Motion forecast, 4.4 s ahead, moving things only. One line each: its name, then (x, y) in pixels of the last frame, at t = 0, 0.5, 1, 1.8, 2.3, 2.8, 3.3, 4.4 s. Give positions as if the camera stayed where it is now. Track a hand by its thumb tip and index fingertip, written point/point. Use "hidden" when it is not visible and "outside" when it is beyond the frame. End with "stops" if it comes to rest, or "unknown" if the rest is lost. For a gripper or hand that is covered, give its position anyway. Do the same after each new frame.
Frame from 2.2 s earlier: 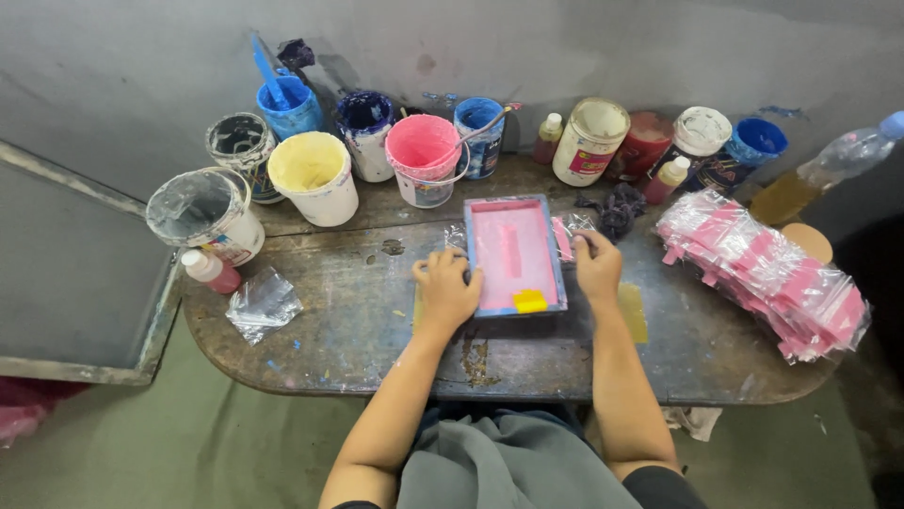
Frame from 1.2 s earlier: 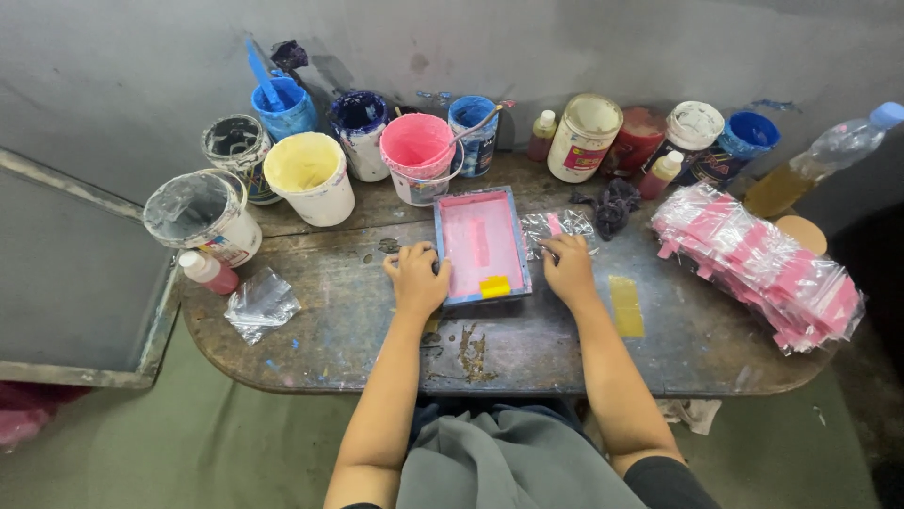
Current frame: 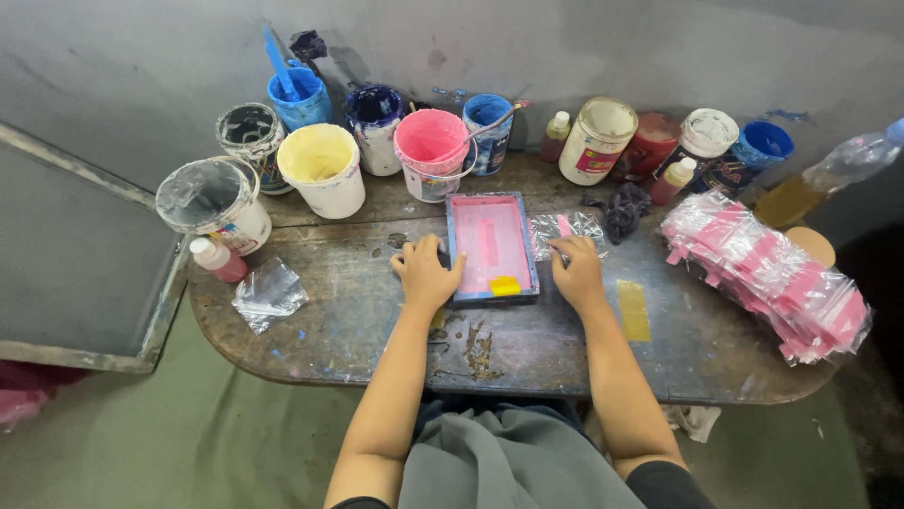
small yellow squeegee: (504, 286) (502, 282) (497, 211) (507, 213) (464, 218) (477, 296) (492, 210) (506, 238)
left hand: (460, 256)/(442, 249) (458, 253)/(443, 235) (457, 251)/(443, 233) (453, 252)/(441, 229) stops
right hand: (547, 255)/(542, 249) (499, 280)/(494, 277) (495, 216)/(491, 211) (505, 215)/(503, 214) (471, 225)/(459, 219) (485, 291)/(469, 288) (497, 214)/(483, 212) (511, 247)/(500, 247)

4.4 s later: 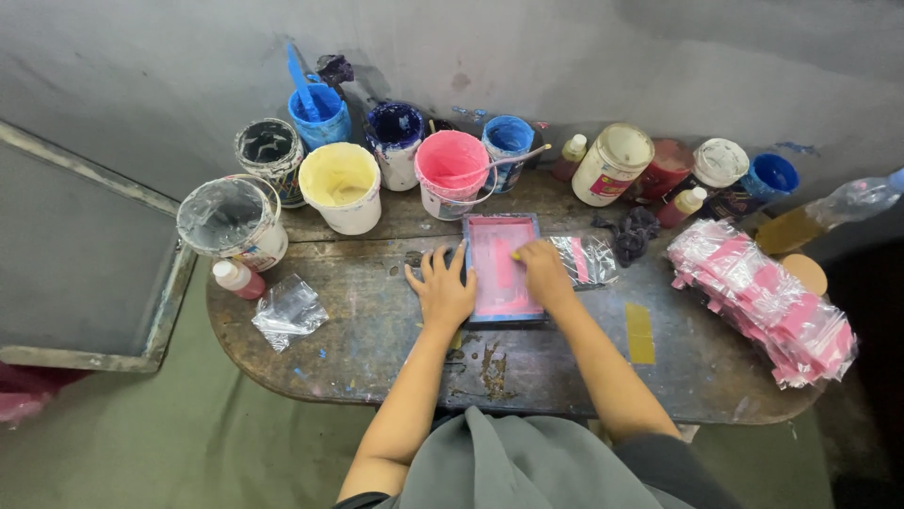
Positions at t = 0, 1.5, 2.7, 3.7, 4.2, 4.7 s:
small yellow squeegee: (520, 254) (512, 252) (492, 262) (509, 280) (495, 232) (500, 296)
right hand: (527, 266)/(515, 265) (511, 247)/(506, 247) (502, 275)/(486, 270) (519, 290)/(504, 288) (494, 232)/(485, 231) (508, 299)/(492, 300)

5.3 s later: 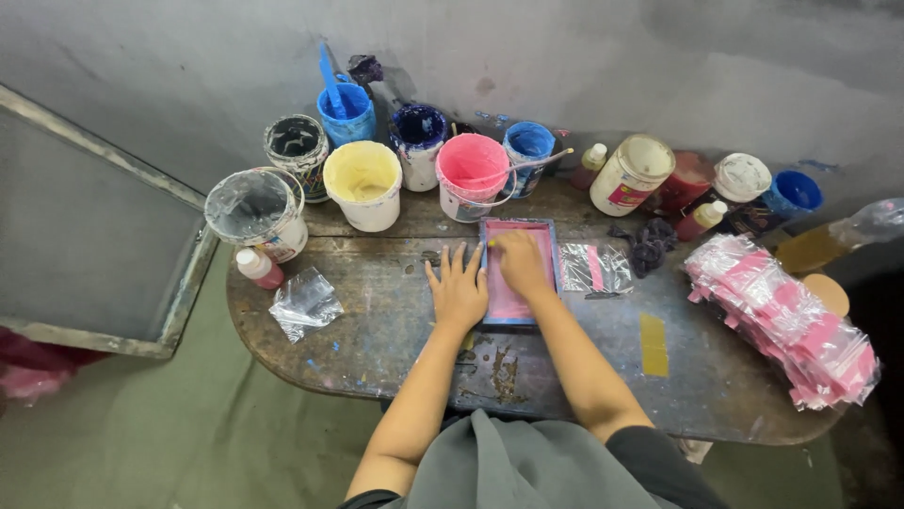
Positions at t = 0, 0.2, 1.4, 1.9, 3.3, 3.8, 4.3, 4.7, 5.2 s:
small yellow squeegee: (496, 242) (500, 298) (533, 247) (531, 306) (522, 306) (516, 247) (523, 280) (527, 260) (521, 250)
right hand: (503, 255)/(491, 251) (510, 305)/(495, 304) (538, 246)/(529, 244) (542, 313)/(528, 311) (519, 308)/(516, 308) (521, 255)/(512, 251) (534, 270)/(525, 268) (535, 273)/(524, 275) (529, 243)/(517, 243)

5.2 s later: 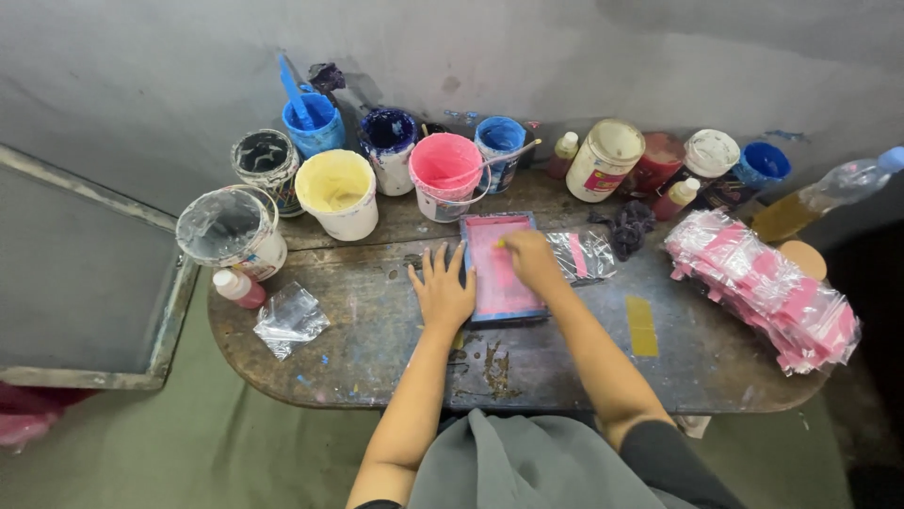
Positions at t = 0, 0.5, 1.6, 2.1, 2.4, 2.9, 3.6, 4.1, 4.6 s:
small blue-framed printing screen with pink ink: (503, 266) (504, 265) (508, 264) (509, 265) (505, 268) (495, 276) (398, 301) (385, 291) (385, 291)
small yellow squeegee: (503, 243) (501, 274) (518, 300) (526, 308) (526, 308) (498, 322) (401, 350) (376, 347) (376, 347)
clear plastic strip with pink stripes: (561, 254) (561, 254) (561, 254) (561, 254) (558, 253) (553, 258) (545, 270) stops
left hand: (473, 269)/(464, 246) (473, 267)/(464, 245) (475, 269)/(465, 245) (483, 285)/(464, 285) (478, 282)/(466, 286) (460, 291)/(450, 291) (365, 316)/(351, 315) (467, 321)/(462, 305) (492, 312)/(491, 302)
right hand: (511, 235)/(499, 237) (514, 281)/(496, 279) (524, 306)/(511, 302) (570, 274)/(567, 264) (575, 277)/(571, 270) (576, 277)/(574, 271) (603, 273)/(603, 269) (621, 269)/(626, 261) (608, 273)/(611, 271)

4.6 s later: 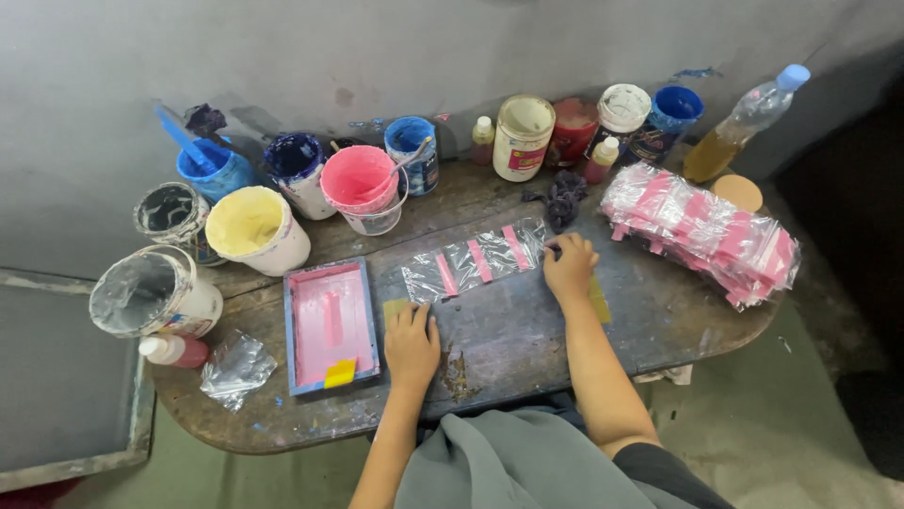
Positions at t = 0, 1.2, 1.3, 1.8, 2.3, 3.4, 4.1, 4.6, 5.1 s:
clear plastic strip with pink stripes: (476, 260) (705, 213) (716, 214) (699, 226) stops
dark crumpled rag: (564, 198) (564, 198) (564, 198) (564, 198) (564, 198) (514, 213) (419, 274) (500, 235) (444, 275)
left hand: (429, 318)/(426, 307) (628, 199)/(625, 198) (645, 194)/(641, 193) (601, 226)/(604, 210) (425, 296)/(407, 275) (374, 281)/(377, 270) (375, 267)/(376, 266) (378, 267)/(377, 267) (373, 269)/(372, 260)
right hand: (544, 250)/(546, 247) (813, 234)/(813, 228) (813, 246)/(813, 241) (760, 272)/(764, 261) (583, 226)/(577, 209) (525, 223)/(521, 217) (415, 306)/(407, 305) (524, 253)/(516, 252) (432, 318)/(428, 316)

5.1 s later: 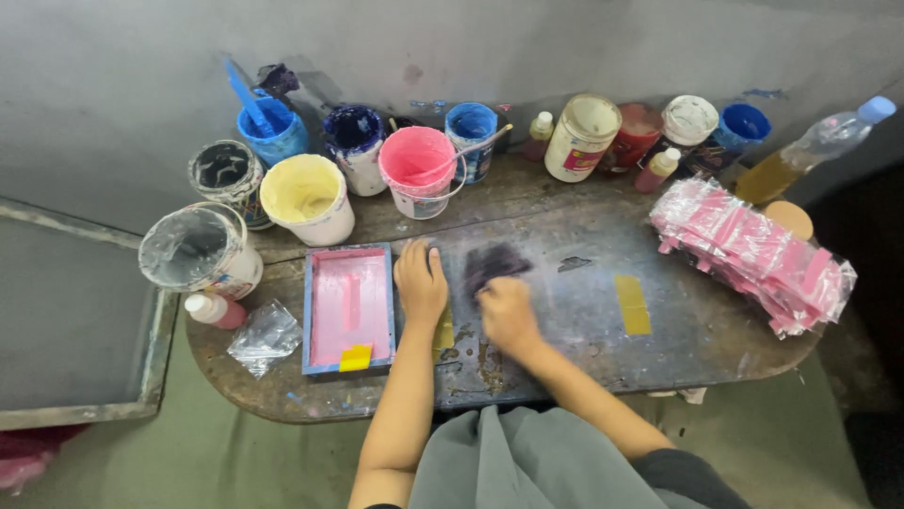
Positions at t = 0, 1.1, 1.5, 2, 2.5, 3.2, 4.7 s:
small blue-framed printing screen with pink ink: (349, 308) (349, 308) (349, 308) (349, 308) (349, 308) (349, 308) (364, 296)
small yellow squeegee: (356, 358) (356, 358) (356, 358) (356, 358) (356, 358) (356, 358) (376, 342)
dark crumpled rag: (494, 266) (548, 255) (557, 214) (454, 259) (604, 219) (447, 261) (422, 299)
left hand: (432, 251)/(429, 242) (430, 251)/(426, 243) (430, 250)/(427, 243) (429, 249)/(427, 244) (443, 253)/(437, 249) (434, 266)/(429, 252) (348, 383)/(317, 353)
right hand: (479, 308)/(474, 305) (588, 264)/(568, 242) (537, 218)/(548, 200) (452, 285)/(449, 272) (598, 234)/(598, 217) (459, 272)/(441, 259) (416, 318)/(410, 304)

